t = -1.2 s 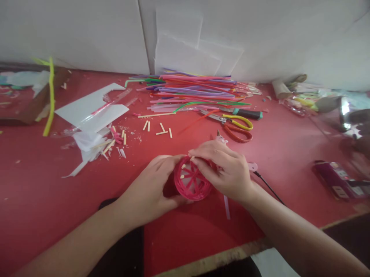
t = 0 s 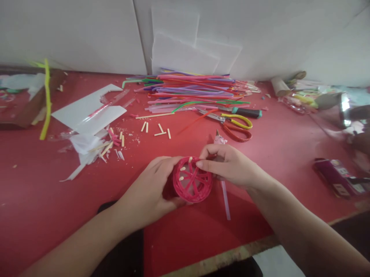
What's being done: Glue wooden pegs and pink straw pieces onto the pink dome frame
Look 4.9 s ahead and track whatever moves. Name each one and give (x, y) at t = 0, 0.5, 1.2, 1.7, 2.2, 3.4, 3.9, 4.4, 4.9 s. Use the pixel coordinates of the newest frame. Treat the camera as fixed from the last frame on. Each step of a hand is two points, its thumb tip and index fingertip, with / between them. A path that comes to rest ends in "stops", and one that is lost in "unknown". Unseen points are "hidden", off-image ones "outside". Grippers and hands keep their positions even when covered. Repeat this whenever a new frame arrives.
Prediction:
left hand: (188, 196)/(188, 162) (189, 196)/(188, 163) (187, 197)/(187, 163) (188, 195)/(186, 162) (187, 195)/(187, 164) (189, 198)/(187, 163) (192, 204)/(180, 155) (192, 212)/(180, 153) (194, 213)/(188, 159)
right hand: (195, 163)/(205, 167) (196, 166)/(203, 169) (205, 156)/(206, 161) (199, 168)/(211, 179) (200, 170)/(212, 176) (202, 178)/(205, 177) (209, 175)/(199, 174) (204, 181)/(193, 178) (205, 181)/(192, 179)

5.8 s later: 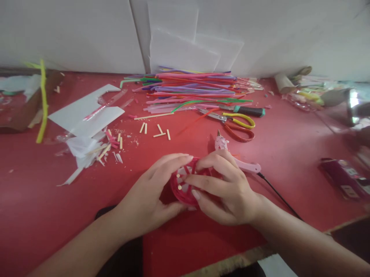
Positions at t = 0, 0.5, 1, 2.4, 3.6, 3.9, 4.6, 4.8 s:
pink woven dome frame: (190, 182) (191, 183) (191, 182) (193, 197) (189, 187) stops
left hand: (192, 202)/(190, 160) (195, 211)/(191, 159) (194, 209)/(191, 161) (187, 219)/(199, 172) (186, 209)/(191, 165) (185, 207)/(191, 164) stops
right hand: (197, 190)/(187, 182) (196, 190)/(186, 182) (200, 192)/(188, 187) (196, 170)/(204, 178) (205, 169)/(207, 179) (200, 171)/(213, 182) (199, 173)/(215, 182) (201, 170)/(208, 179)

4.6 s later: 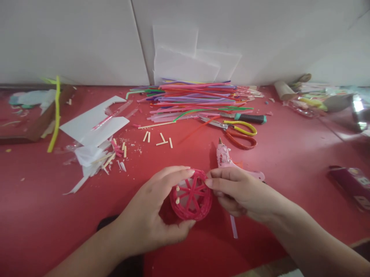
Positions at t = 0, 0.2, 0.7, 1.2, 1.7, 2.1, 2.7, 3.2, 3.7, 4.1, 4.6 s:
pink woven dome frame: (191, 196) (191, 196) (185, 187) (184, 186) (184, 186) (184, 187) (191, 200) stops
left hand: (188, 217)/(193, 174) (189, 216)/(193, 173) (188, 205)/(181, 166) (187, 202)/(181, 165) (184, 202)/(179, 165) (182, 203)/(177, 166) (189, 220)/(175, 165) (189, 223)/(175, 168) (190, 225)/(176, 171) (193, 228)/(179, 172) (190, 229)/(174, 171)
right hand: (201, 182)/(218, 192) (203, 179)/(211, 188) (198, 179)/(215, 195) (201, 177)/(214, 197) (198, 181)/(209, 199) (211, 178)/(217, 184) (193, 176)/(181, 174) (191, 177)/(182, 181) (192, 176)/(179, 180) (194, 175)/(181, 171) (198, 179)/(182, 177)

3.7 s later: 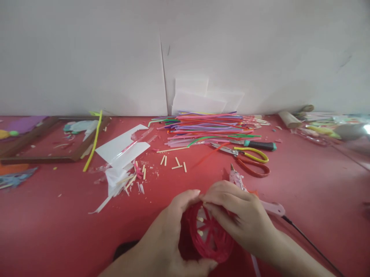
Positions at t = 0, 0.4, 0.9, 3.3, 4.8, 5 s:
pink woven dome frame: (210, 231) (211, 232) (210, 232) (189, 202) (193, 207) (193, 206)
pink hot glue gun: (245, 197) (245, 197) (245, 197) hidden (259, 226) (260, 225)
left hand: (209, 262)/(196, 195) (212, 266)/(199, 196) (209, 266)/(194, 195) (198, 219)/(180, 175) (200, 221)/(189, 178) (200, 221)/(189, 178)
right hand: (211, 202)/(199, 205) (213, 201)/(200, 195) (217, 205)/(203, 202) unknown

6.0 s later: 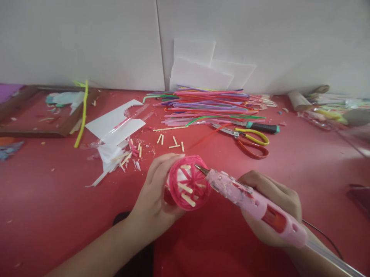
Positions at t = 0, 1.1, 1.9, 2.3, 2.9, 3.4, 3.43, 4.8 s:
pink woven dome frame: (189, 183) (191, 184) (192, 185) (192, 185) (190, 183) (200, 200) (201, 202) (193, 188)
pink hot glue gun: (253, 203) (253, 202) (253, 201) (253, 201) (252, 206) (233, 175) stops
short wooden peg: (183, 147) (183, 147) (183, 147) (183, 147) (183, 147) (183, 147) (183, 147) (209, 134)
left hand: (192, 193)/(186, 158) (196, 196)/(187, 160) (195, 196)/(188, 161) (196, 196)/(192, 161) (195, 196)/(187, 158) (206, 226)/(203, 175) (207, 229)/(205, 178) (204, 218)/(191, 166)
right hand: (245, 195)/(241, 195) (245, 195)/(241, 194) (246, 194)/(242, 195) (246, 194)/(242, 194) (244, 192)/(242, 196) (253, 179)/(238, 166) (253, 179)/(237, 166) (213, 139)/(208, 133)

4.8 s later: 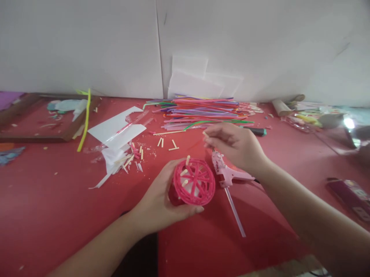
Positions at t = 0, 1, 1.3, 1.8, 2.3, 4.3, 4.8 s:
pink woven dome frame: (194, 183) (204, 200) (204, 199) (204, 199) (204, 199) (200, 189) (206, 192)
short wooden peg: (206, 135) (222, 174) (219, 176) (218, 176) (217, 179) (209, 167) (206, 172)
left hand: (204, 209)/(191, 164) (207, 221)/(207, 174) (206, 221)/(206, 174) (205, 221)/(206, 174) (204, 219)/(206, 174) (209, 214)/(199, 168) (207, 240)/(190, 166)
right hand: (209, 140)/(205, 134) (221, 178)/(230, 174) (220, 179)/(226, 176) (219, 179)/(224, 178) (219, 180)/(223, 181) (213, 190)/(220, 163) (215, 180)/(213, 162)

